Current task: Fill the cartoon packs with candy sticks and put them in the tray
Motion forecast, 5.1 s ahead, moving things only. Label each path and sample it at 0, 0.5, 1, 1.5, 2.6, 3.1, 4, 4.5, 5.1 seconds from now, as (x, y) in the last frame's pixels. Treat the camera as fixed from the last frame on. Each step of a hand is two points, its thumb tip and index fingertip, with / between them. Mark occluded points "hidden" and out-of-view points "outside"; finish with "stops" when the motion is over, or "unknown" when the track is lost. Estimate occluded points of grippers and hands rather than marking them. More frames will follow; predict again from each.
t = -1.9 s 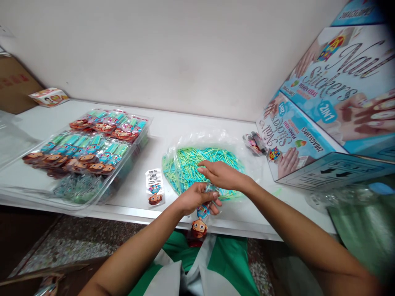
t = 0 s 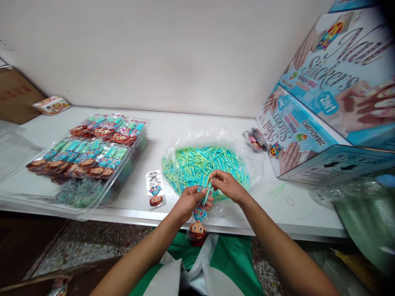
clear cartoon candy pack: (200, 212) (201, 214) (200, 216) (196, 208) (195, 198) (199, 198) (199, 206) (196, 204) (16, 188)
bunch of blue-green candy sticks: (206, 187) (207, 189) (207, 190) (201, 183) (194, 192) (197, 193) (196, 200) (193, 201) (15, 187)
left hand: (210, 189)/(211, 193) (210, 192)/(212, 196) (209, 193)/(214, 198) (202, 187)/(205, 191) (194, 197)/(196, 183) (188, 196)/(193, 191) (187, 197)/(194, 196) (190, 201)/(194, 195) (1, 187)/outside
right hand: (209, 180)/(209, 180) (209, 179)/(207, 178) (209, 178)/(208, 181) (207, 186)/(205, 174) (204, 188)/(197, 171) (205, 188)/(199, 172) (203, 190)/(198, 178) (195, 192)/(191, 177) (198, 185)/(195, 172)

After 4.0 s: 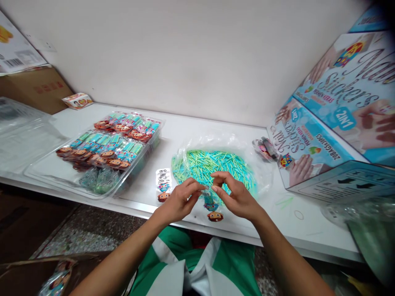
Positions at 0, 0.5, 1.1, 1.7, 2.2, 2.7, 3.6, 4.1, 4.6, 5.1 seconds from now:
clear cartoon candy pack: (211, 203) (209, 200) (53, 168) (89, 176) (92, 175) hidden hidden hidden hidden hidden
clear cartoon candy pack: (164, 185) (164, 185) (164, 185) (164, 185) (164, 185) (164, 186) (193, 204) (200, 204) (198, 202) (202, 198)
bunch of blue-green candy sticks: (209, 197) (207, 198) (52, 167) (90, 178) (92, 177) hidden hidden hidden hidden hidden
left hand: (200, 194)/(206, 194) (204, 198)/(208, 192) (43, 165)/(39, 160) (82, 172)/(81, 172) (89, 167)/(85, 178) (164, 180)/(153, 179) (201, 185)/(202, 186) (209, 186)/(208, 188) (208, 185)/(207, 188) (212, 179)/(211, 181)
right hand: (216, 189)/(212, 177) (210, 189)/(207, 175) (211, 183)/(209, 171) (207, 187)/(203, 181) (209, 191)/(204, 186) (212, 191)/(206, 188) (200, 197)/(199, 204) (240, 184)/(246, 184) (231, 177)/(233, 181) (230, 168)/(228, 174)

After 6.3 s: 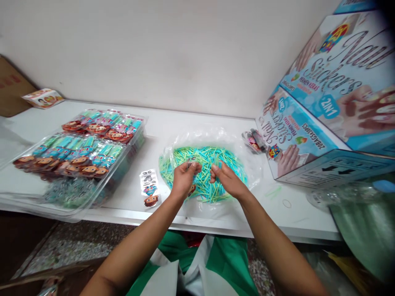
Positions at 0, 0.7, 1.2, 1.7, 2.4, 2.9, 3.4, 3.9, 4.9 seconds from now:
clear cartoon candy pack: (193, 179) (193, 172) (195, 178) (202, 186) (196, 210) (195, 211) (196, 214) stops
bunch of blue-green candy sticks: (217, 168) (207, 175) (203, 176) (206, 183) (205, 178) (200, 180) (202, 182) (202, 183) (203, 188)
left hand: (198, 162)/(200, 166) (202, 170)/(200, 174) (201, 180)/(198, 183) (204, 190)/(204, 194) (208, 185)/(210, 194) (204, 185)/(204, 191) (206, 188)/(207, 195) stops
right hand: (213, 167)/(212, 174) (207, 180)/(207, 181) (206, 185)/(200, 173) (211, 191)/(198, 169) (205, 165)/(201, 169) (209, 180)/(209, 183) (207, 178)/(207, 178) stops

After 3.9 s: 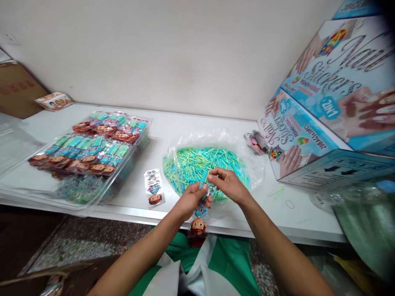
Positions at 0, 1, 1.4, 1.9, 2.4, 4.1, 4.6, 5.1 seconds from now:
clear cartoon candy pack: (201, 210) (200, 212) (200, 213) (195, 203) (192, 195) outside (60, 182) hidden
bunch of blue-green candy sticks: (206, 181) (207, 185) (208, 189) (202, 182) (196, 188) outside (61, 184) hidden
left hand: (210, 185)/(210, 192) (210, 186)/(212, 194) (209, 187)/(213, 195) (202, 180)/(205, 189) (201, 197)/(202, 182) outside (52, 177)/(53, 177) unknown
right hand: (209, 177)/(207, 177) (211, 178)/(209, 179) (211, 180)/(208, 177) (208, 183)/(207, 172) (208, 187)/(203, 168) (207, 182)/(205, 166) (204, 186)/(200, 174) (206, 188)/(202, 180)

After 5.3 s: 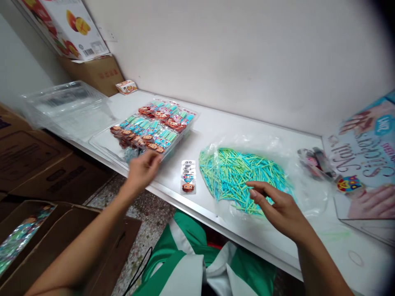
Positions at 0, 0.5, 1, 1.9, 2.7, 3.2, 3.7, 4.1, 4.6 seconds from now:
clear cartoon candy pack: (188, 177) (191, 178) (191, 174) (234, 210) (233, 202) (233, 190) (245, 177) (244, 177) (241, 184)
bunch of blue-green candy sticks: hidden hidden hidden hidden (269, 182) (269, 177) (247, 186) (247, 184) (261, 180)
left hand: (160, 158)/(158, 158) (187, 173)/(184, 172) (187, 166)/(188, 167) (246, 195)/(238, 197) (244, 186)/(236, 188) (241, 175)/(232, 180) (252, 166)/(242, 174) (250, 165)/(242, 172) (252, 173)/(244, 176)
right hand: (253, 195)/(246, 186) (267, 202)/(258, 192) (256, 196)/(253, 184) (260, 191)/(265, 197) (262, 180)/(266, 188) (268, 180)/(268, 184) (251, 193)/(248, 196) (255, 193)/(250, 196) (260, 185)/(257, 186)

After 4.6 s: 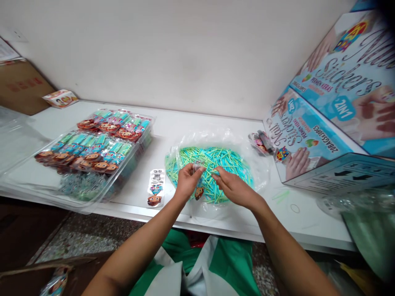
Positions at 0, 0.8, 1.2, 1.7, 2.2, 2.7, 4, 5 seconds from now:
clear cartoon candy pack: (199, 182) (201, 181) (205, 187) (194, 204) (197, 208) stops
bunch of blue-green candy sticks: (214, 173) (208, 179) (209, 183) (210, 179) (210, 177) (212, 178) (204, 179) (206, 180)
left hand: (205, 168)/(201, 173) (203, 185)/(204, 186) (208, 189)/(208, 189) (210, 184)/(207, 190) (212, 183)/(210, 190) (213, 186)/(211, 193) (208, 183)/(209, 188) (211, 185)/(211, 190)
right hand: (213, 178)/(213, 180) (213, 189)/(205, 174) (213, 192)/(203, 169) (211, 183)/(210, 178) (214, 173)/(213, 171) (219, 164)/(219, 166) (211, 177)/(212, 181) (210, 177)/(209, 179)

